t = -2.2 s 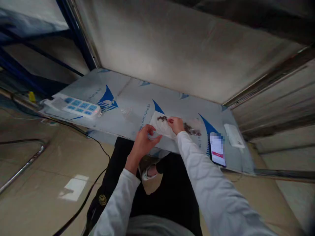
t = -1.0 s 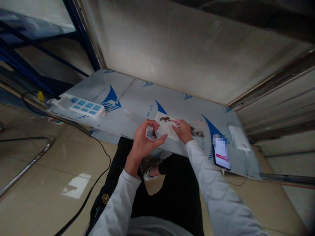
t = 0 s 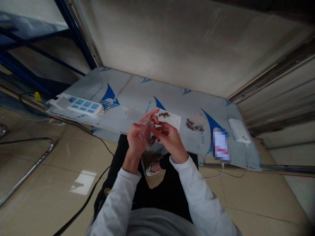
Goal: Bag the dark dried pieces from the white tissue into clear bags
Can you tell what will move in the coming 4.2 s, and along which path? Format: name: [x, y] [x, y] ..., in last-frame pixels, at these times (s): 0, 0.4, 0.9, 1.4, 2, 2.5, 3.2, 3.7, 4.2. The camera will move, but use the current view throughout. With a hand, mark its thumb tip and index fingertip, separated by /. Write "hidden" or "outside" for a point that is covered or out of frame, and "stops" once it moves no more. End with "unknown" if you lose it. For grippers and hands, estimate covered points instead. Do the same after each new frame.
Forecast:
small clear zip bag: [149, 133] [160, 129] [163, 131] [162, 132] [161, 134] [162, 136] stops
first bunch of dark dried pieces: [153, 140] [161, 136] [163, 136] [162, 138] [160, 139] [161, 140] [162, 142] stops
left hand: [143, 120]/[160, 113] [155, 120]/[154, 122] [161, 126]/[161, 126] [160, 126]/[159, 127] [162, 128]/[161, 129] [164, 130]/[163, 130] [167, 132]/[166, 133] [167, 132]/[166, 132] [165, 130]/[164, 133]
right hand: [151, 130]/[152, 125] [167, 128]/[167, 128] [171, 126]/[169, 126] [169, 129]/[169, 129] [170, 131]/[169, 131] [171, 133]/[170, 132] [169, 134]/[169, 133] [171, 134]/[170, 134] [173, 134]/[172, 133]

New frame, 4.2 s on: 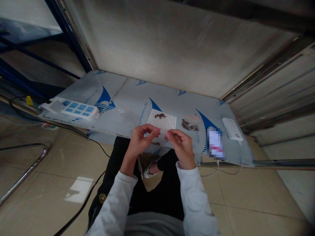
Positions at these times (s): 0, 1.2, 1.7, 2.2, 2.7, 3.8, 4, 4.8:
small clear zip bag: [159, 138] [188, 121] [191, 123] stops
small clear zip bag: [125, 114] [125, 114] [121, 114] [116, 117] [158, 132] [150, 133] [146, 131] [147, 132]
left hand: [159, 130]/[159, 133] [128, 118]/[129, 119] [107, 124]/[112, 134] [133, 122]/[133, 123] [157, 129]/[157, 130] [156, 134]/[154, 131] stops
right hand: [167, 134]/[166, 133] [185, 111]/[186, 106] [126, 114]/[123, 114] [134, 116]/[133, 116] [161, 132]/[156, 129] [162, 117]/[160, 114] stops

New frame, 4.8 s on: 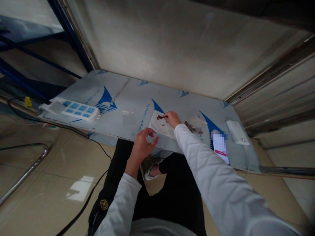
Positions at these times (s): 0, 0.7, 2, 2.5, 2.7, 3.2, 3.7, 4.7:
small clear zip bag: [151, 138] [149, 138] [152, 139] [147, 136] [147, 135] [147, 135] [150, 137] [164, 139]
second bunch of dark dried pieces: [164, 117] [165, 117] [155, 136] [149, 134] hidden hidden hidden [163, 142]
left hand: [156, 138]/[154, 134] [155, 137]/[153, 134] [160, 139]/[158, 135] [157, 133]/[152, 131] [156, 133]/[151, 131] [156, 133]/[151, 131] [158, 135]/[154, 132] [160, 131]/[160, 131]
right hand: [165, 118]/[162, 117] [165, 117]/[163, 116] [153, 139]/[150, 138] [170, 123]/[168, 121] [168, 123]/[166, 123] [163, 126]/[162, 126] [160, 128]/[160, 125] [172, 135]/[172, 135]

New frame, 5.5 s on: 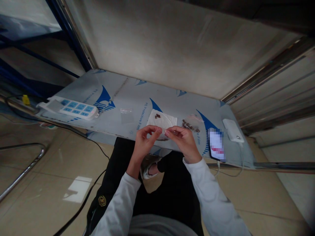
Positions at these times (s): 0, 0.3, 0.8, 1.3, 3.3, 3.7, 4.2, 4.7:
small clear zip bag: [162, 135] [162, 136] [163, 136] [164, 138] [196, 122] [193, 124] stops
small clear zip bag: [127, 115] [127, 115] [127, 115] [127, 115] [127, 115] [127, 115] [127, 115] [136, 133]
second bunch of dark dried pieces: [162, 139] [163, 140] [163, 141] [163, 143] [194, 126] hidden hidden hidden
left hand: [161, 130]/[160, 131] [160, 129]/[160, 130] [161, 131]/[161, 132] [164, 133]/[164, 134] [144, 122]/[144, 129] [135, 119]/[134, 126] [112, 123]/[117, 134] [133, 122]/[136, 126]
right hand: [166, 133]/[165, 132] [166, 132]/[166, 132] [167, 132]/[166, 133] [169, 134]/[168, 134] [202, 116]/[205, 118] [168, 107]/[168, 109] [130, 115]/[128, 112] [140, 123]/[138, 125]

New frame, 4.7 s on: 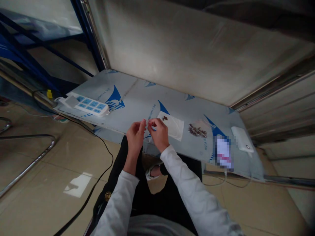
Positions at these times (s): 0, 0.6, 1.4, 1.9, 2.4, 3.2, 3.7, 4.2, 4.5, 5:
small clear zip bag: [147, 133] [164, 138] [164, 137] [171, 136] [174, 137] [165, 138] [153, 131] stops
left hand: [144, 122]/[146, 126] [162, 133]/[161, 131] [158, 126]/[156, 131] [175, 147]/[163, 117] [165, 132]/[162, 135] [171, 142]/[167, 136] [161, 136]/[156, 128] stops
right hand: [149, 124]/[148, 125] [166, 135]/[162, 130] [170, 139]/[166, 134] [175, 138]/[171, 132] [179, 138]/[177, 129] [173, 127]/[172, 125] [163, 118]/[163, 118] [166, 120]/[164, 120] [168, 121]/[165, 119] [170, 121]/[167, 120]

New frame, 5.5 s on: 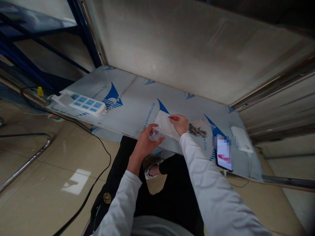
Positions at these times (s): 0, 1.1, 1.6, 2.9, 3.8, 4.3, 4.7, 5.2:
small clear zip bag: [155, 134] [163, 135] [163, 136] [170, 138] [170, 143] [173, 140] [171, 139] [172, 143]
third bunch of dark dried pieces: [171, 118] [162, 130] hidden [172, 145] [172, 150] [175, 148] [172, 145] [175, 149]
left hand: [162, 138]/[158, 127] [170, 137]/[166, 130] [171, 135]/[167, 129] [170, 131]/[168, 131] [173, 135]/[172, 135] [171, 133]/[169, 135] [170, 133]/[168, 135] [174, 136]/[173, 136]
right hand: [170, 119]/[169, 117] [164, 133]/[158, 130] [163, 135]/[158, 129] [174, 133]/[172, 132] [176, 137]/[173, 136] [181, 138]/[179, 136] [178, 138]/[176, 136] [177, 139]/[176, 138]

